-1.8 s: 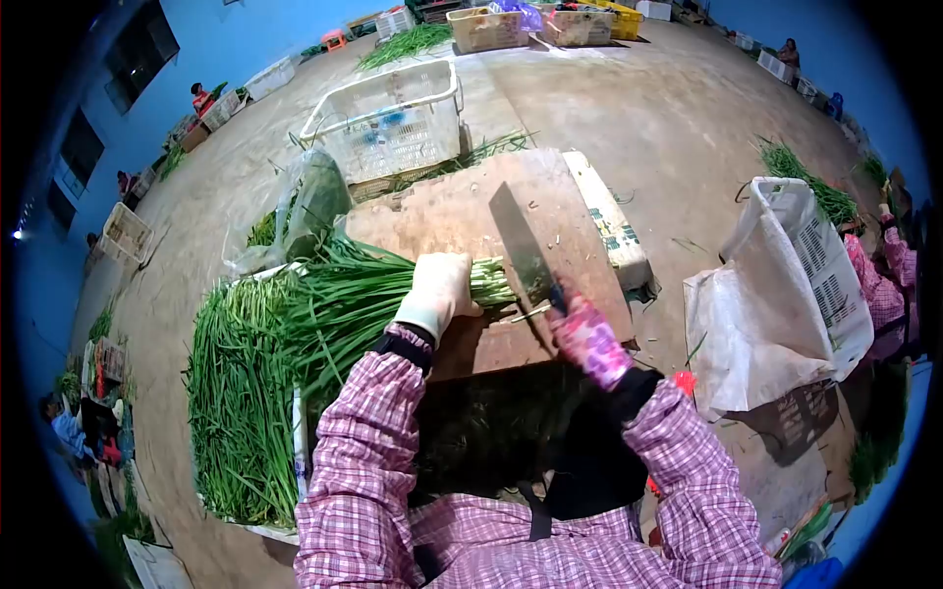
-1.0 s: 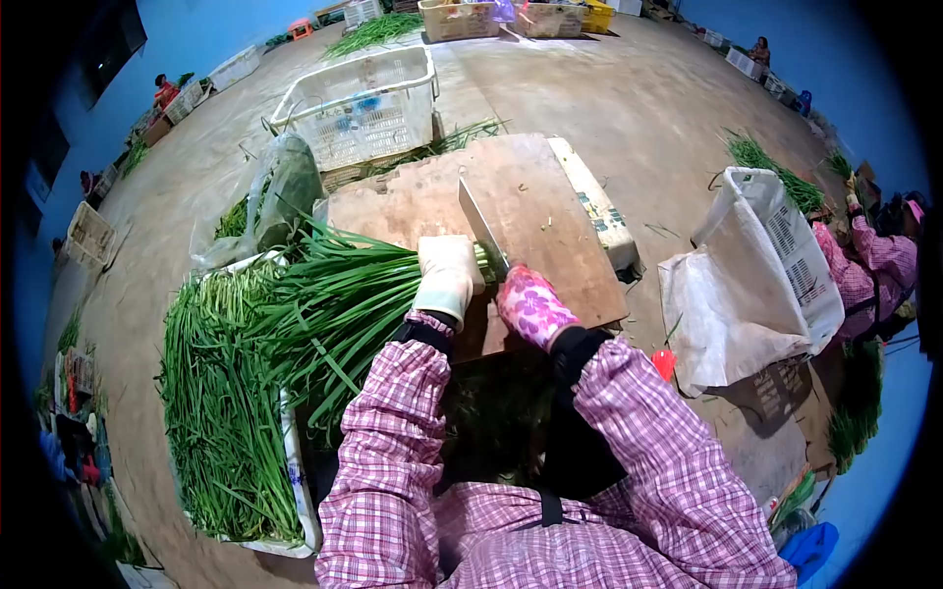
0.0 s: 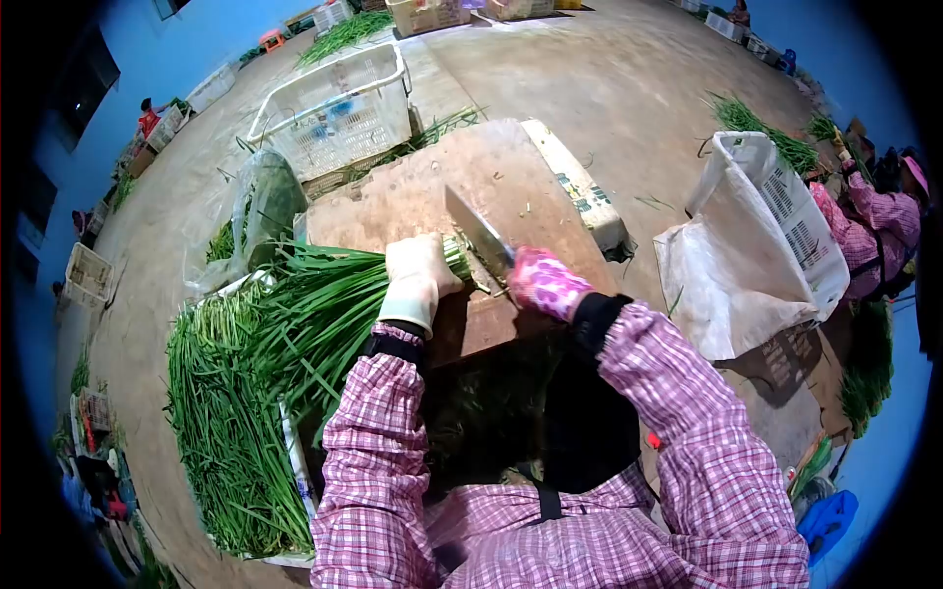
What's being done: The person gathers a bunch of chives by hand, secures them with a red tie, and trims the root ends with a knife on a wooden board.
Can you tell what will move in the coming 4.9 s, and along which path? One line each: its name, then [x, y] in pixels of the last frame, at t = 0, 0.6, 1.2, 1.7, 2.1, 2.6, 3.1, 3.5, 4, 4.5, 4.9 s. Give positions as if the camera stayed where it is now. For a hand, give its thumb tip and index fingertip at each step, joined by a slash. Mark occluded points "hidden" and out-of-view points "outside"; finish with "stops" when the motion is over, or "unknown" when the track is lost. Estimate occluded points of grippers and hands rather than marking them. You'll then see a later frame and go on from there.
chive bunch with red tie: [354, 290] [351, 294] [348, 307] [345, 339] [377, 370] [389, 362] [345, 251] [405, 236] [410, 249] [388, 247] [376, 238]
cleaver with black handle: [486, 240] [521, 211] [527, 244] stops
left hand: [458, 286]/[433, 256] [420, 335]/[398, 251] [407, 384]/[381, 349] [376, 388]/[384, 359] [375, 416]/[419, 391] [406, 407]/[413, 394] [360, 298]/[339, 280] [396, 284]/[350, 223] [372, 334]/[336, 301] [371, 332]/[303, 286] [346, 320]/[315, 265]
right hand: [513, 275]/[518, 275] [496, 275]/[489, 215] [449, 305]/[422, 246] [481, 397]/[462, 374] [476, 419]/[449, 433] [451, 405]/[448, 390] [404, 319]/[416, 339] [415, 310]/[421, 319] [367, 322]/[370, 309] [367, 290]/[368, 275] [368, 315]/[372, 303]

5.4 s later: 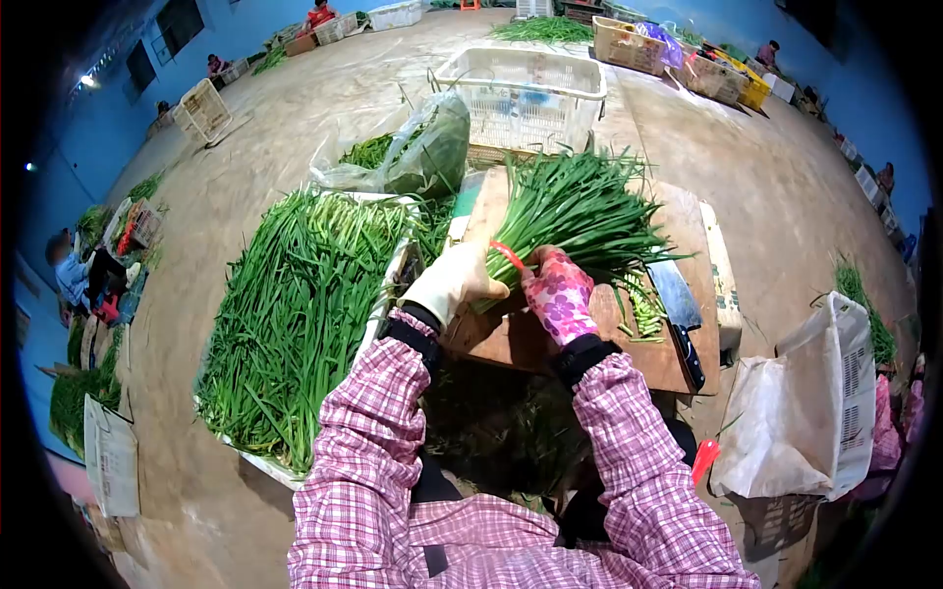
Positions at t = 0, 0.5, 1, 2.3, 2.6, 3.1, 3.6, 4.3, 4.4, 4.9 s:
chive bunch with red tie: [560, 224] [559, 220] [565, 223] [548, 243] [537, 240] [518, 224] [527, 220] [527, 246] stops
left hand: [504, 288]/[490, 225] [506, 295]/[486, 219] [524, 282]/[511, 227] [501, 337]/[465, 266] [502, 335]/[465, 253] [478, 314]/[447, 243] [486, 327]/[447, 242] [502, 334]/[499, 305] stops
right hand: [524, 264]/[535, 263] [533, 251]/[543, 251] [566, 280]/[568, 275] [519, 292]/[520, 285] [531, 313]/[539, 302] [500, 280]/[507, 271] [508, 261]/[519, 252] [516, 320]/[523, 313] [524, 310]/[532, 303] [522, 314]/[531, 303]

